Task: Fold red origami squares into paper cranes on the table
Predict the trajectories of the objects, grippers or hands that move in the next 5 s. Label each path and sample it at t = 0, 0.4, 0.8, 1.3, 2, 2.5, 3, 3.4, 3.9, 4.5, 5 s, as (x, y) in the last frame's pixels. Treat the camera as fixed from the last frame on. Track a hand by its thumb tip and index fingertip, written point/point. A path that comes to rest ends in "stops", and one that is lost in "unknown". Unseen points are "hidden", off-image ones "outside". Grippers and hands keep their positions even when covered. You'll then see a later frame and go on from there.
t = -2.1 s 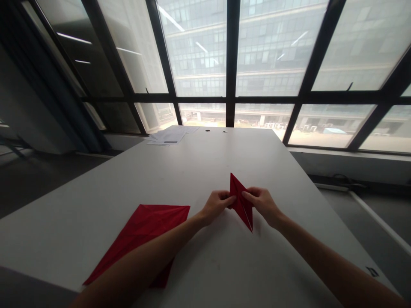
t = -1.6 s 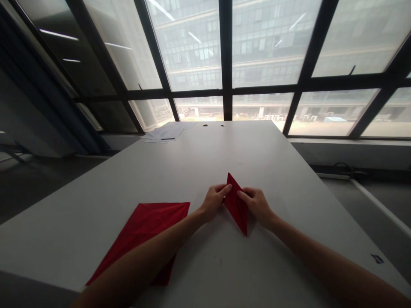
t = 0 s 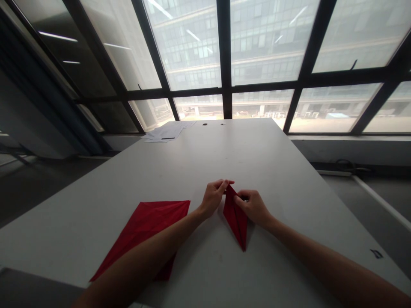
folded red paper crane: (236, 215) (236, 213) (234, 212) (240, 193) (241, 189) (239, 190) (238, 190) (239, 191) (238, 189) (237, 190) (242, 195)
left hand: (228, 180)/(234, 182) (230, 182)/(237, 185) (230, 181)/(235, 185) (239, 192)/(238, 193) (235, 189)/(234, 188) (238, 200)/(240, 186) (233, 197)/(239, 192) (230, 195)/(239, 187) (243, 210)/(246, 190) (228, 196)/(226, 182) (238, 204)/(241, 193)
right hand: (235, 197)/(233, 203) (236, 195)/(233, 201) (231, 198)/(231, 205) (240, 187)/(238, 187) (243, 184)/(248, 176) (241, 194)/(235, 184) (243, 194)/(237, 193) (246, 188)/(241, 187) (239, 196)/(234, 183) (236, 200)/(237, 182) (249, 186)/(245, 185)

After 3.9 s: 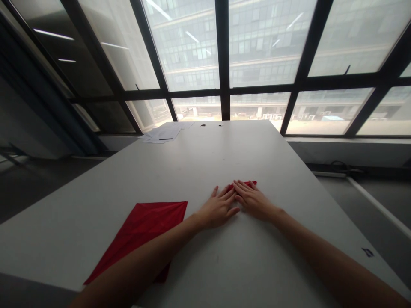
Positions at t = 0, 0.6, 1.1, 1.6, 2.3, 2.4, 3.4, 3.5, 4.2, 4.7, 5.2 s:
left hand: (240, 211)/(243, 191) (225, 197)/(223, 183) (235, 205)/(238, 194) (235, 207)/(239, 198) (235, 206)/(233, 188) (232, 204)/(230, 187) (229, 200)/(234, 191) (228, 197)/(233, 195) (228, 197)/(233, 197) (229, 196)/(232, 196) (227, 190)/(230, 191)
right hand: (236, 197)/(231, 184) (233, 201)/(234, 183) (246, 187)/(243, 186) (244, 193)/(241, 197) (239, 203)/(236, 192) (239, 203)/(236, 193) (242, 196)/(237, 195) (242, 195)/(235, 193) (239, 199)/(236, 193) (239, 197)/(235, 196) (243, 188)/(240, 190)

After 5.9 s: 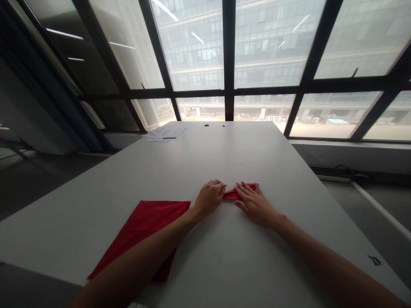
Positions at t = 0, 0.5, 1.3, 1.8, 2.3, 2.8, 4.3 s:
left hand: (226, 189)/(229, 187) (235, 211)/(234, 191) (234, 212)/(233, 192) (235, 212)/(233, 193) (228, 196)/(234, 186) (231, 195)/(235, 196) (229, 214)/(222, 194)
right hand: (235, 203)/(234, 187) (236, 201)/(236, 186) (233, 203)/(232, 189) (238, 197)/(240, 184) (241, 196)/(239, 184) (242, 194)/(240, 195) (235, 204)/(235, 186)

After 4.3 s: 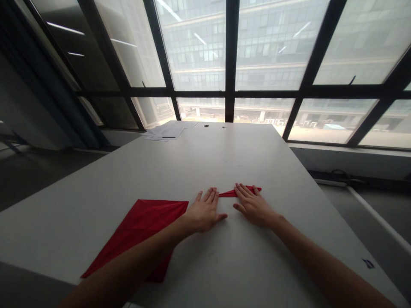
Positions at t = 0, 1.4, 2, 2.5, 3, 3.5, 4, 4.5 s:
folded red paper crane: (234, 192) (233, 213) stops
left hand: (227, 215)/(220, 194) (233, 205)/(235, 196) (232, 204)/(237, 201) (232, 205)/(238, 204) (232, 203)/(238, 203) (232, 203)/(237, 203) (232, 205)/(239, 202) (232, 203)/(236, 195)
right hand: (233, 205)/(234, 188) (239, 196)/(234, 191) (238, 199)/(232, 192) (238, 198)/(234, 191) (238, 199)/(234, 192) (239, 198)/(233, 190) (240, 194)/(236, 187) (236, 208)/(232, 194)

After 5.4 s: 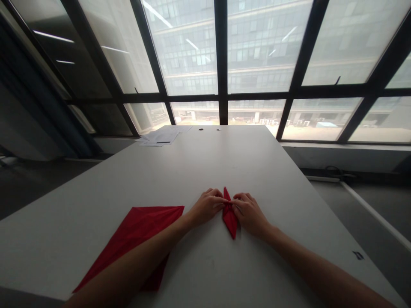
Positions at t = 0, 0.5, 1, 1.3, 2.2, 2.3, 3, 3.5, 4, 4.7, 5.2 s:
folded red paper crane: (229, 214) (234, 215) (232, 203) (230, 190) (235, 194) (237, 194) (238, 192) (240, 190) (235, 197) stops
left hand: (225, 205)/(231, 203) (230, 209)/(233, 203) (226, 205)/(223, 201) (227, 196)/(223, 198) (234, 197)/(233, 199) (236, 199)/(233, 196) (230, 200)/(232, 199) (230, 201)/(236, 196) (228, 197)/(227, 196) (235, 201)/(233, 191) (234, 198)/(230, 191)
right hand: (235, 206)/(228, 205) (231, 209)/(230, 208) (241, 198)/(237, 191) (242, 188)/(243, 182) (233, 197)/(232, 197) (236, 194)/(234, 196) (238, 193)/(235, 193) (242, 189)/(238, 191) (235, 200)/(230, 202) stops

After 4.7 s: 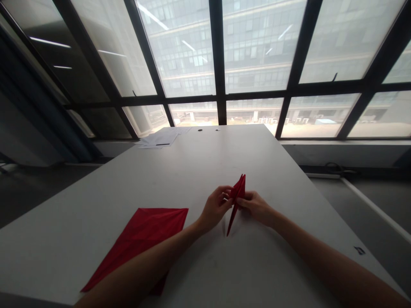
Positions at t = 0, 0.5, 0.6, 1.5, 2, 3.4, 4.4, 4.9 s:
folded red paper crane: (238, 195) (237, 194) (237, 194) (227, 189) (226, 188) (224, 188) (232, 196) (232, 197)
left hand: (235, 200)/(233, 191) (234, 198)/(230, 190) (234, 197)/(230, 188) (226, 189)/(228, 190) (229, 194)/(227, 192) (229, 192)/(228, 191) (235, 206)/(237, 204) (237, 206)/(239, 202)
right hand: (236, 200)/(231, 200) (234, 198)/(230, 200) (234, 198)/(230, 198) (233, 196)/(233, 194) (231, 202)/(233, 201) (235, 201)/(232, 205) (239, 195)/(238, 184) (238, 191)/(236, 197)

